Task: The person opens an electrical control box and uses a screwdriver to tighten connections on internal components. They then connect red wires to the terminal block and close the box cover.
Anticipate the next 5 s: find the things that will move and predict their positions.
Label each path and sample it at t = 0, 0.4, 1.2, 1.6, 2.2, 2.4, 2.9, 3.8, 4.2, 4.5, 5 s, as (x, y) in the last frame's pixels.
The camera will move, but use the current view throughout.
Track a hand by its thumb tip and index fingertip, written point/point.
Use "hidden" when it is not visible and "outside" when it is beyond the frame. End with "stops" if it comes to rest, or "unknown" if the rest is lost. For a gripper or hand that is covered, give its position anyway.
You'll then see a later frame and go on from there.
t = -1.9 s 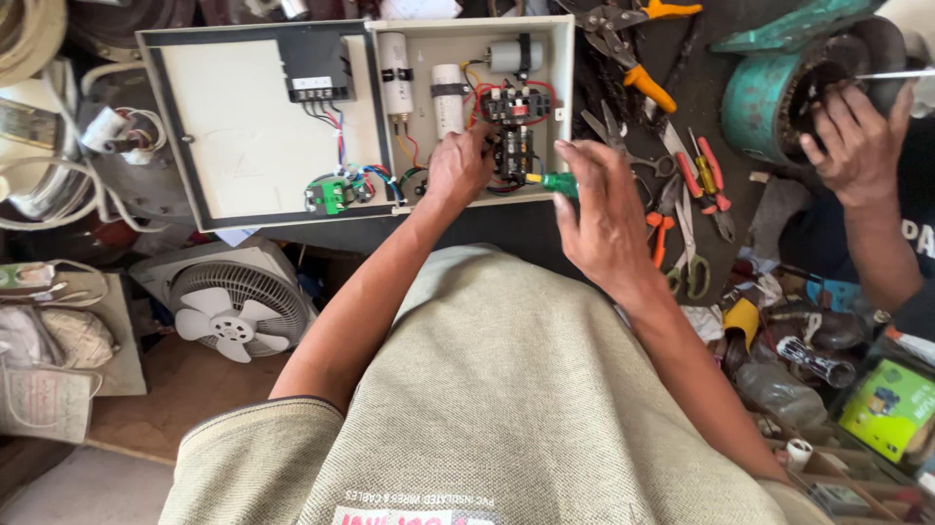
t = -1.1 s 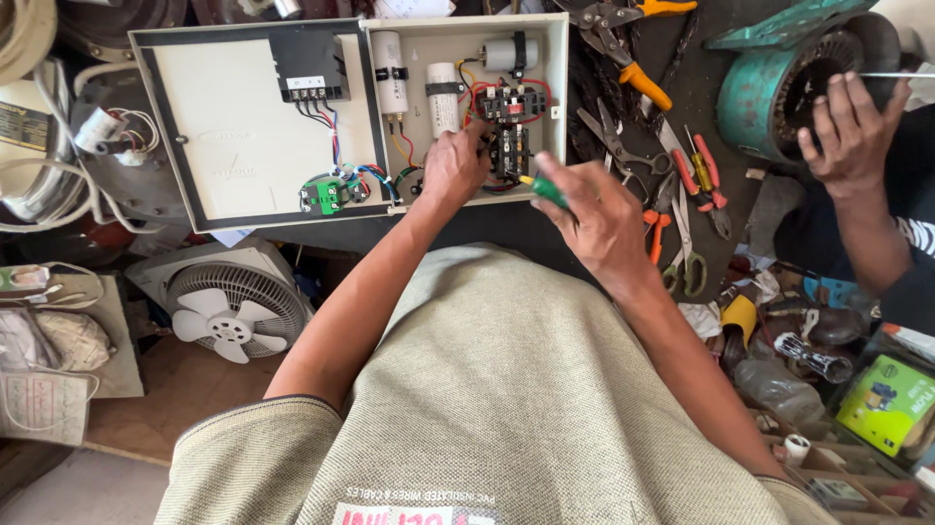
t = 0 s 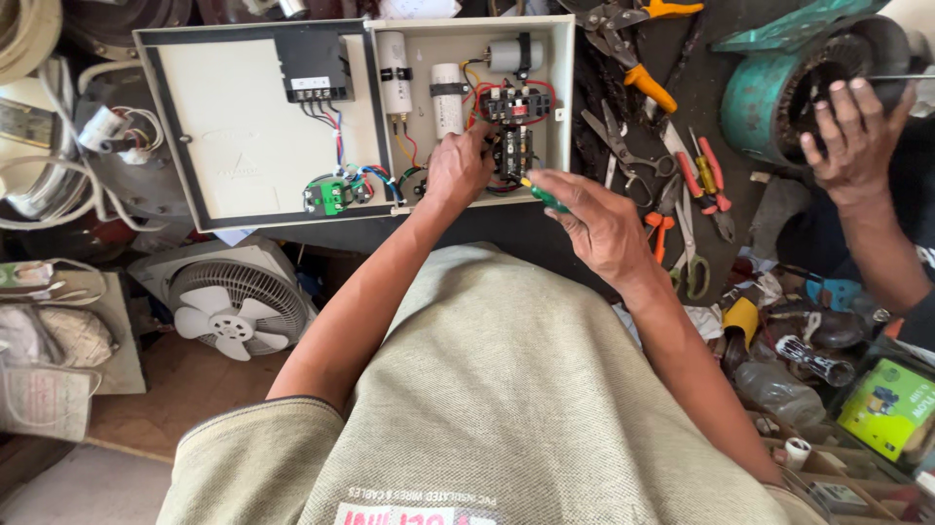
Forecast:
green-handled screwdriver with yellow collar: (536, 190) (562, 197) (615, 220) (443, 315) stops
small black component with red wires: hidden hidden hidden hidden (464, 132) (467, 136) (482, 139) stops
left hand: (487, 154)/(490, 128) (485, 152)/(489, 130) (472, 150)/(471, 97) (465, 156)/(461, 84) (462, 147)/(434, 89) (459, 141)/(454, 108) (466, 127)/(475, 131) (460, 126)/(471, 131) (460, 125)/(470, 127) stops
right hand: (549, 208)/(534, 171) (547, 200)/(546, 165) (619, 232)/(629, 228) (501, 150)/(484, 134) (488, 140)/(479, 142) (494, 156)/(483, 143) (490, 149)/(481, 145) (484, 157)/(483, 143) stops

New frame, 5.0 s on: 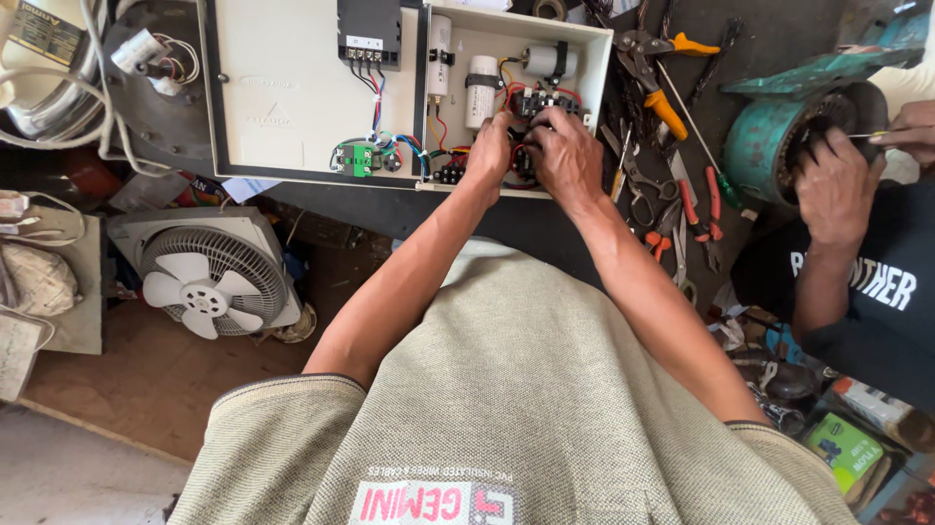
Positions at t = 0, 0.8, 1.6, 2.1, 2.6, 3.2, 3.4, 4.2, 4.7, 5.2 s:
green-handled screwdriver with yellow collar: (617, 190) (617, 190) (617, 190) (617, 190) (617, 190) (617, 190) (617, 190) (759, 134) outside outside
left hand: (500, 114)/(512, 118) (500, 112)/(517, 124) (498, 111)/(510, 116) (534, 145)/(517, 123) (533, 149)/(517, 127) (545, 152)/(525, 123) (528, 188)/(521, 154) (567, 107)/(588, 75) (568, 113)/(581, 83) (567, 111)/(578, 82)
right hand: (528, 145)/(532, 138) (537, 143)/(533, 141) (566, 146)/(560, 132) (568, 175)/(580, 160) (569, 169)/(583, 162) (581, 176)/(594, 157) (602, 219)/(615, 197) (608, 247)/(644, 212) (737, 198)/(759, 193) (639, 164)/(664, 158)

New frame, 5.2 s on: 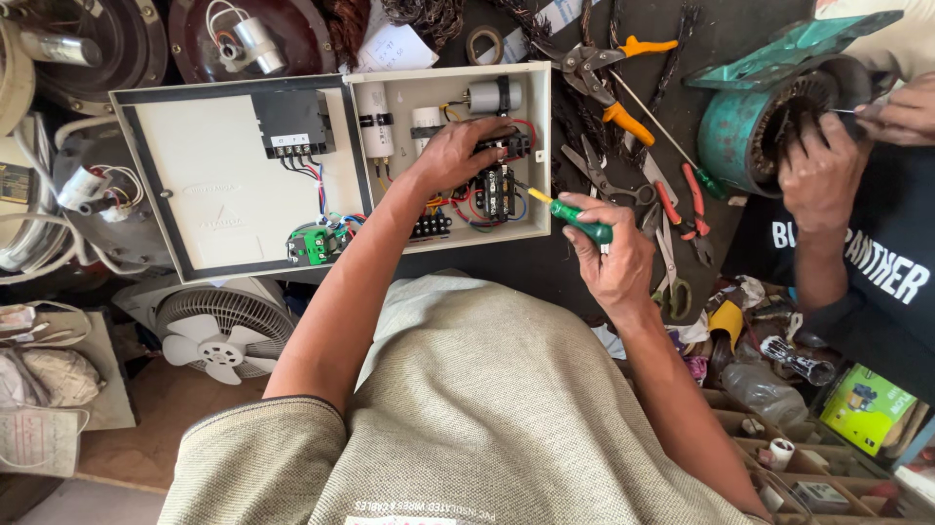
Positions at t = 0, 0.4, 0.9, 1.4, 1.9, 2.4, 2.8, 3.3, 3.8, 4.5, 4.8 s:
green-handled screwdriver with yellow collar: (557, 207) (536, 196) (507, 195) (510, 191) (508, 202) (495, 206) (489, 200) (470, 183) (470, 171) (496, 175) (496, 170)
left hand: (500, 152)/(507, 118) (498, 157)/(506, 120) (477, 258)/(481, 222) (476, 250)/(483, 219) (465, 247)/(480, 220) (459, 248)/(473, 227) (459, 248)/(469, 232) (461, 248)/(475, 226) (467, 247)/(479, 226) stops
right hand: (563, 224)/(587, 214) (549, 222)/(542, 201) (526, 212)/(525, 191) (527, 203)/(536, 205) (530, 229)/(524, 209) (513, 231)/(506, 212) (515, 224)/(501, 207) (489, 201)/(509, 202) (489, 189)/(506, 199) (521, 190)/(517, 183) (516, 186)/(513, 182)

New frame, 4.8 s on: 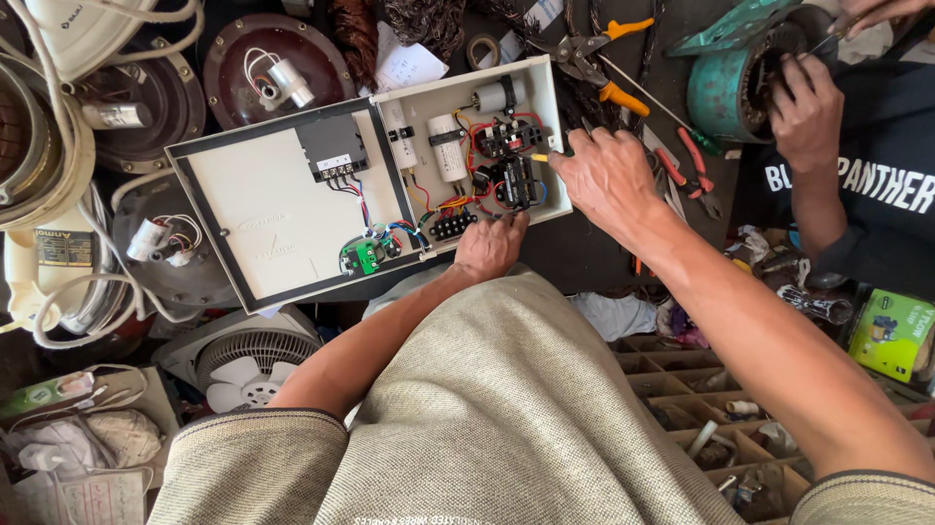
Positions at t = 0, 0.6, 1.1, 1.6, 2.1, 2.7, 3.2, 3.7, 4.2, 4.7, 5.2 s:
green-handled screwdriver with yellow collar: (545, 157) (541, 156) (539, 157) (537, 155) (529, 155) (525, 155) (622, 164) (606, 224) (606, 233) stops
left hand: (514, 233)/(520, 215) (514, 235)/(521, 214) (514, 235)/(520, 216) (513, 235)/(521, 216) (513, 237)/(521, 215) (515, 237)/(523, 216) (501, 208)/(495, 207) (495, 202)/(499, 190) (525, 235)/(528, 203) (525, 237)/(530, 217) (522, 238)/(528, 218)
right hand: (567, 168)/(562, 165) (563, 168)/(560, 164) (562, 170)/(558, 162) (559, 170)/(556, 161) (549, 172)/(560, 170) (546, 160)/(557, 166) (638, 193)/(643, 169) (600, 257)/(614, 235) (623, 237)/(626, 216) (623, 236)/(621, 223) (627, 242)/(622, 231)

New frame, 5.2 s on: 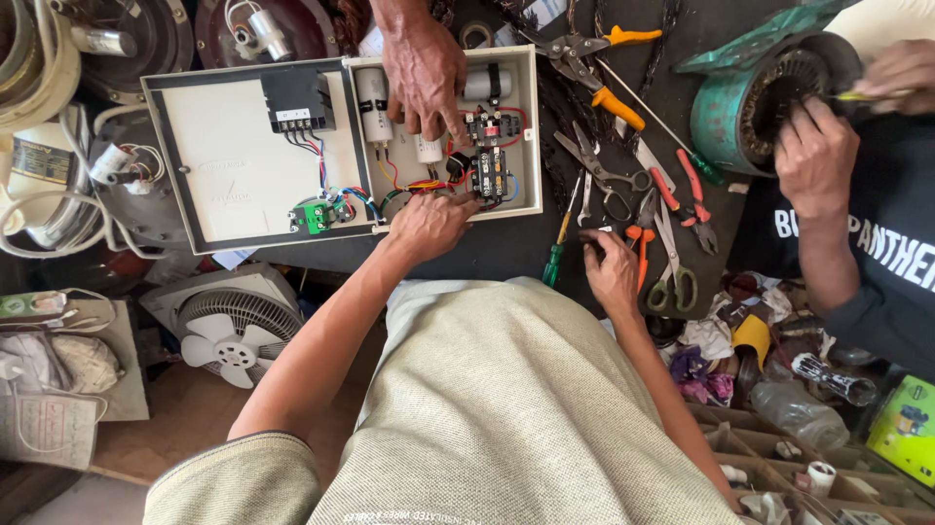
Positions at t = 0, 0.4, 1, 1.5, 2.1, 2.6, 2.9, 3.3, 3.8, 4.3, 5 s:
hinged cream control box cover: (259, 155) (259, 155) (259, 155) (259, 155) (259, 155) (259, 155) (263, 166) (258, 160) (263, 172) (256, 176) (226, 156)
left hand: (465, 224)/(476, 204) (469, 198)/(465, 184) (461, 144)/(456, 152) (463, 153)/(457, 174) (434, 144)/(435, 146) (176, 215)/(113, 195) (190, 237)/(126, 228) (202, 284)/(148, 270) (203, 285)/(151, 271) (172, 270)/(150, 265) (153, 269)/(179, 234)
right hand: (588, 246)/(585, 234) (546, 273)/(549, 252) (555, 279)/(555, 260) (558, 271)/(559, 255) (560, 267)/(568, 254) (574, 276)/(578, 253) (520, 216)/(512, 197) (392, 137)/(385, 137) (393, 161)/(395, 151) (603, 237)/(608, 230) (605, 270)/(608, 262)

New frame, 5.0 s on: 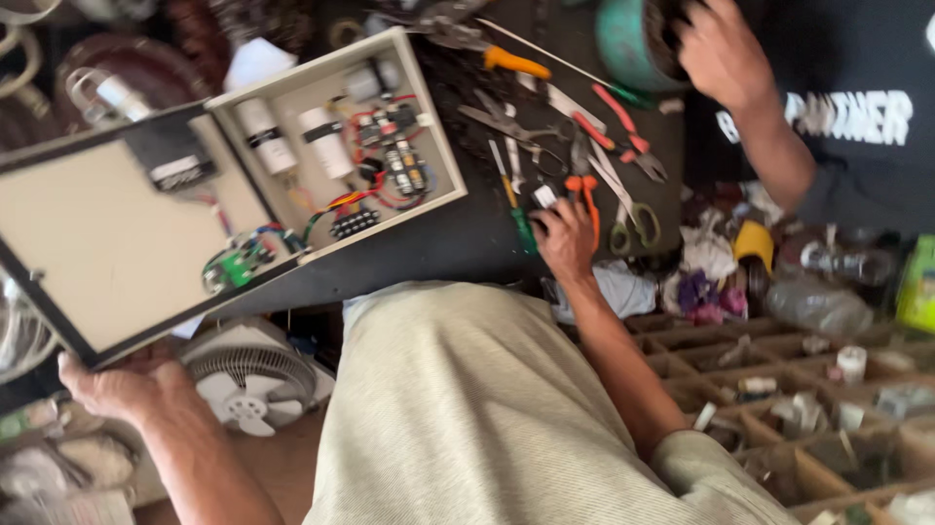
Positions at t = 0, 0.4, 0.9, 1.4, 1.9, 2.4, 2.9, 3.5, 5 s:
hinged cream control box cover: (129, 226) (160, 195) (170, 165) (134, 170) (88, 224) (122, 225) (116, 225) (90, 226) (78, 194)
left hand: (66, 357)/(85, 315) (102, 308)/(126, 266) (97, 279)/(153, 249) (61, 281)/(90, 259) (24, 362)/(42, 324) (53, 366)/(61, 335) (26, 366)/(85, 308) outside/(14, 317) (121, 323)/(189, 301)
right hand: (533, 225)/(532, 216) (625, 245)/(630, 236) (656, 312)/(656, 310) (677, 273)/(674, 270) (686, 260)/(677, 258) (679, 268)/(674, 269) (627, 273)/(620, 275) (589, 307)/(588, 301) (581, 309)/(583, 301)

